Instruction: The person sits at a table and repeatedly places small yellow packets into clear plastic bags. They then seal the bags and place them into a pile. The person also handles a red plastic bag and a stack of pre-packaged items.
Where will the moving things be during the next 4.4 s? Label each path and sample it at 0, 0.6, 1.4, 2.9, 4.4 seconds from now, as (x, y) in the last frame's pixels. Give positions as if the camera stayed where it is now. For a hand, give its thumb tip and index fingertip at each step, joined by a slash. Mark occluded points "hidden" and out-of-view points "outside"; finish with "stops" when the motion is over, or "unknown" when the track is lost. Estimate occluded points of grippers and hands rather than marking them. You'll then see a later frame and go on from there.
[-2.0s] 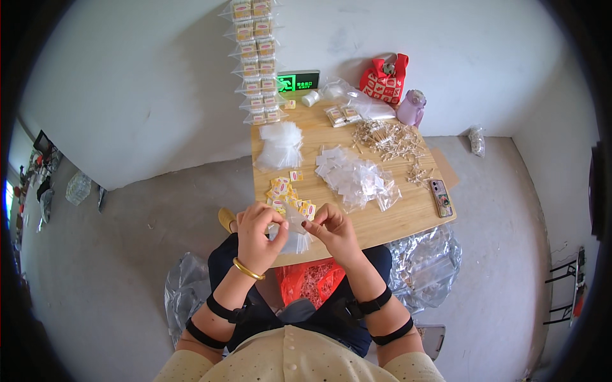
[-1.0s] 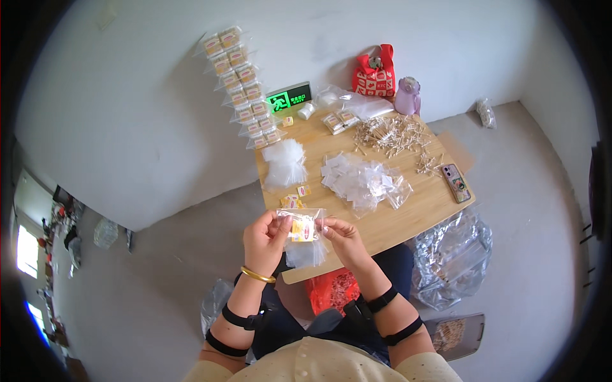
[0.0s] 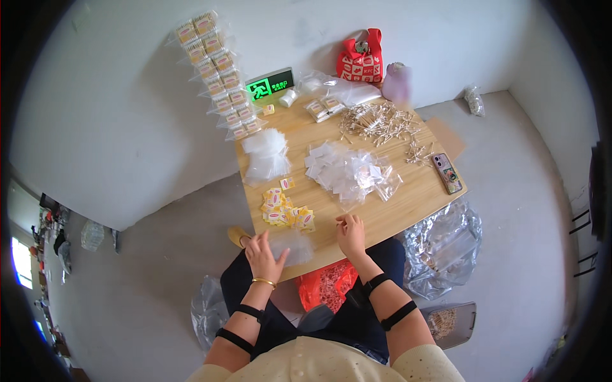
small clear plastic bag: hidden (321, 175) (297, 226) (298, 251) hidden
small clear plastic bag: hidden hidden hidden (311, 154) (293, 215)
left hand: (288, 253)/(270, 234) (309, 266)/(299, 242) (296, 233)/(296, 233) (308, 268)/(300, 244) (295, 227)/(292, 216)
right hand: (337, 225)/(338, 219) (310, 197)/(313, 179) (318, 222)/(312, 221) (307, 164)/(304, 160) (321, 216)/(311, 209)

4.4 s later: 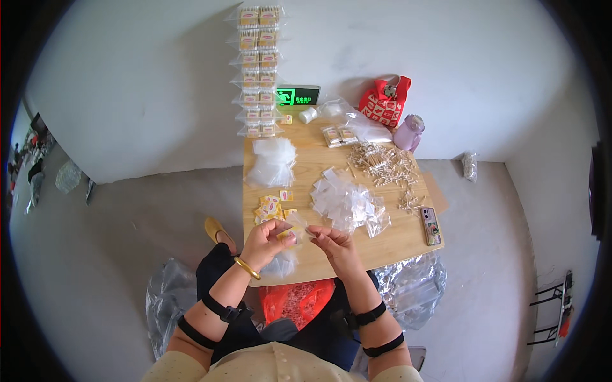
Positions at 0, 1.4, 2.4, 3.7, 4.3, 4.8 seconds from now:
small clear plastic bag: (295, 228) (290, 244) (298, 242) (287, 246) (277, 248) (253, 265)
small yellow label packet: (292, 233) (291, 243) (300, 243) (295, 246) (298, 245) hidden
left hand: (294, 240)/(292, 229) (284, 248)/(283, 232) (295, 245)/(292, 243) (282, 250)/(279, 250) (257, 232)/(260, 239) (238, 256)/(245, 262)
right hand: (320, 236)/(313, 228) (310, 247)/(311, 246) (311, 249)/(309, 248) (307, 250)/(308, 253) (305, 243)/(307, 245) (285, 262)/(289, 250)

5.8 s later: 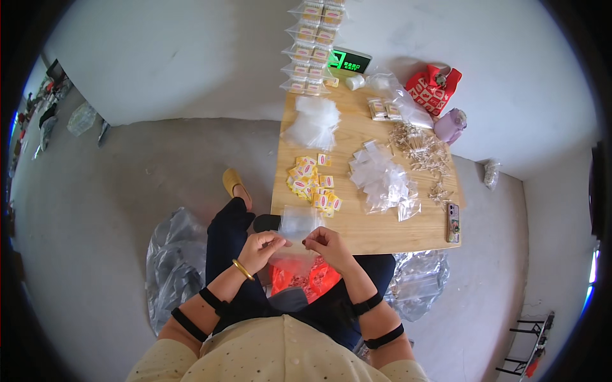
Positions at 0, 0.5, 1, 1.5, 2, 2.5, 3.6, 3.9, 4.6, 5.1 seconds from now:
small clear plastic bag: (295, 247) (300, 223) (308, 225) hidden hidden hidden hidden hidden hidden hidden
small clear plastic bag: hidden hidden hidden (326, 196) (320, 210) (322, 213) (315, 222) (297, 216) (306, 226) hidden
small yellow label packet: hidden hidden hidden (330, 198) (322, 207) (323, 208) (323, 219) (333, 215) hidden hidden
small clear plastic bag: hidden hidden hidden hidden hidden hidden hidden hidden (364, 169) (328, 194)
left hand: (285, 241)/(288, 244) (295, 221)/(286, 199) (307, 237)/(300, 209) (330, 207)/(320, 175) (326, 223)/(327, 196) (325, 220)/(314, 224) (317, 222)/(310, 222) (297, 215)/(290, 215) (303, 247)/(304, 216) (326, 204)/(316, 179)
right hand: (306, 241)/(308, 240) (320, 222)/(327, 218) (347, 207)/(357, 191) (346, 223)/(340, 210) (332, 215)/(331, 210) (335, 215)/(333, 211) (333, 218)/(330, 219) (340, 213)/(337, 216) (357, 175)/(361, 168) (363, 207)/(349, 198)

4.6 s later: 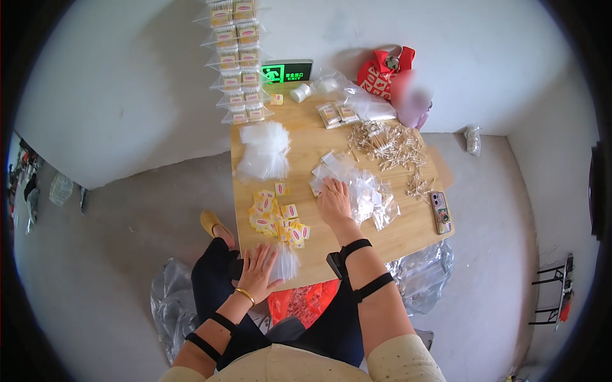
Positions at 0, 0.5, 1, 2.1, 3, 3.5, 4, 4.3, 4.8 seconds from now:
small clear plastic bag: (326, 185) (288, 229) (277, 258) hidden hidden hidden hidden hidden hidden
small yellow label packet: hidden (290, 226) (303, 239) hidden hidden hidden hidden hidden hidden
small clear plastic bag: hidden hidden hidden (286, 215) (282, 254) (293, 253) (282, 265) (281, 266) (275, 261)
small yellow label packet: hidden hidden hidden (290, 223) (281, 249) (292, 249) (285, 264) (282, 265) (308, 237)
left hand: (282, 281)/(275, 251) (287, 241)/(273, 215) (273, 271)/(272, 244) (284, 236)/(284, 229) (285, 263)/(284, 257) (293, 263)/(292, 259) (284, 272)/(283, 266) (281, 273)/(279, 256) (266, 268)/(263, 264)
right hand: (321, 195)/(323, 185) (323, 238)/(307, 232) (308, 236)/(305, 236) (317, 241)/(307, 225) (284, 256)/(288, 260) (300, 258)/(297, 262) (298, 263)/(298, 258) (294, 266)/(295, 260) (312, 237)/(311, 241)

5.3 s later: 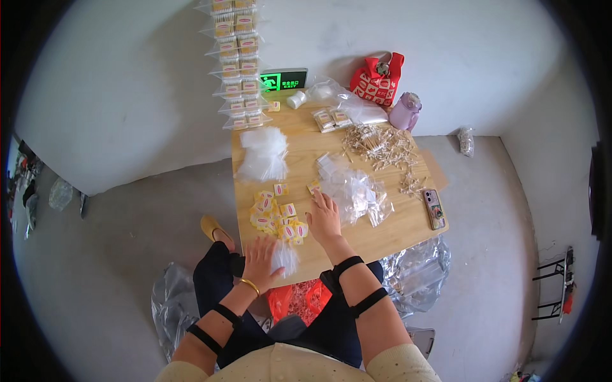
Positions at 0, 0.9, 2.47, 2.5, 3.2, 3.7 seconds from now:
small clear plastic bag: (317, 192) (280, 255) hidden hidden hidden hidden
small clear plastic bag: hidden hidden (272, 255) (271, 253) (282, 249) (283, 238)
small yellow label packet: hidden hidden hidden hidden (275, 252) (279, 239)
left hand: (281, 267)/(273, 242) (274, 271)/(276, 250) (279, 261)/(269, 260) (277, 261)/(269, 261) (267, 251)/(265, 247) (271, 238)/(265, 240)
right hand: (309, 213)/(313, 200) (302, 196)/(304, 184) (279, 258)/(284, 257) (276, 259)/(281, 258) (304, 254)/(305, 257) (303, 245)/(306, 239)

